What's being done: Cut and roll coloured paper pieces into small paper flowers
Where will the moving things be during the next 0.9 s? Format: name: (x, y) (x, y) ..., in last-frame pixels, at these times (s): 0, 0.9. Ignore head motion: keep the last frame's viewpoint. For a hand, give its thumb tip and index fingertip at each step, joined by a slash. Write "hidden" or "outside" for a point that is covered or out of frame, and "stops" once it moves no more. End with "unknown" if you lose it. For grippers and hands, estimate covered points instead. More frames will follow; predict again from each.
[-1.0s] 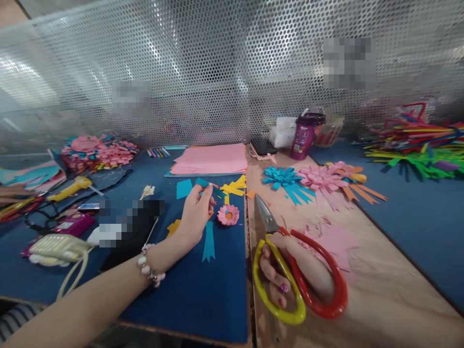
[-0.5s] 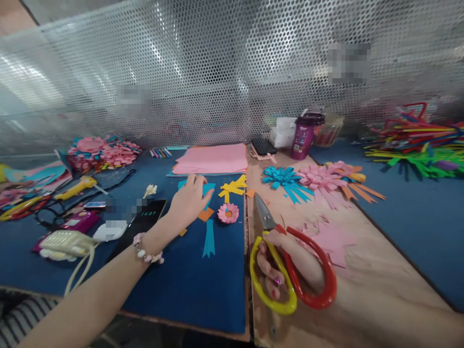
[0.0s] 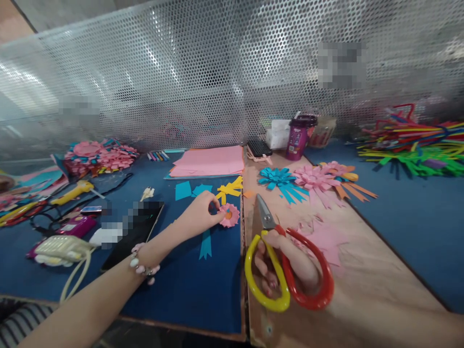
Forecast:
red and yellow handled scissors: (270, 228) (289, 234)
left hand: (225, 211)/(219, 211) (235, 214)/(237, 211)
right hand: (265, 235)/(268, 264) (271, 257)/(278, 270)

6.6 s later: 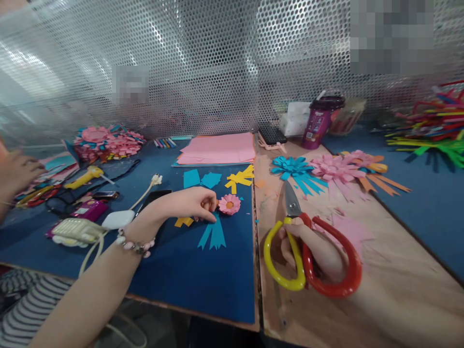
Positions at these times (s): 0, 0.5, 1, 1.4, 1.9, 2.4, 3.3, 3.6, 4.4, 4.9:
blue notched paper strip: (218, 233) (230, 223) (252, 244) (265, 251) (274, 242) (276, 243) (258, 304) (238, 242) (219, 220) (221, 218)
blue notched paper strip: (206, 235) (225, 226) hidden hidden hidden hidden (213, 224) stops
left hand: (218, 221)/(213, 214) (228, 206)/(222, 209) (255, 233)/(244, 234) (264, 235)/(252, 238) (272, 233)/(264, 239) (274, 240)/(264, 242) (303, 199)/(295, 204) (238, 175)/(243, 172) (212, 174)/(210, 180) (216, 180)/(215, 185)

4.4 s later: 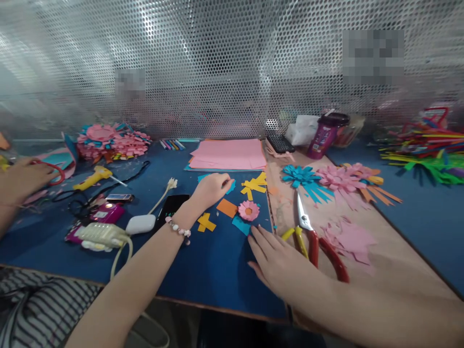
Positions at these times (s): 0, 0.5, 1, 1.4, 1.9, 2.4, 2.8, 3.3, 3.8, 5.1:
left hand: (232, 181)/(228, 187) (236, 187)/(233, 192) (234, 215)/(219, 201) (233, 216)/(220, 203) (223, 216)/(217, 200) (229, 191)/(225, 174) (228, 185)/(223, 172) (225, 187)/(217, 175) unknown

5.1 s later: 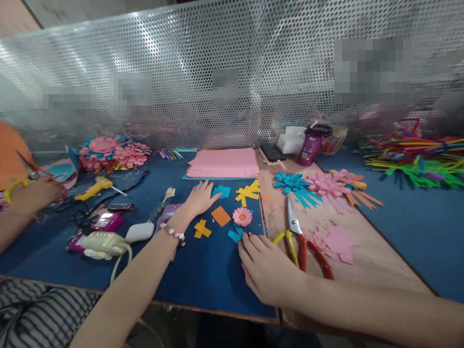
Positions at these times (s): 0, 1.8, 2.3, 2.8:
left hand: (219, 195)/(213, 183) (209, 174)/(209, 175) (210, 171)/(208, 172) (205, 156)/(205, 156)

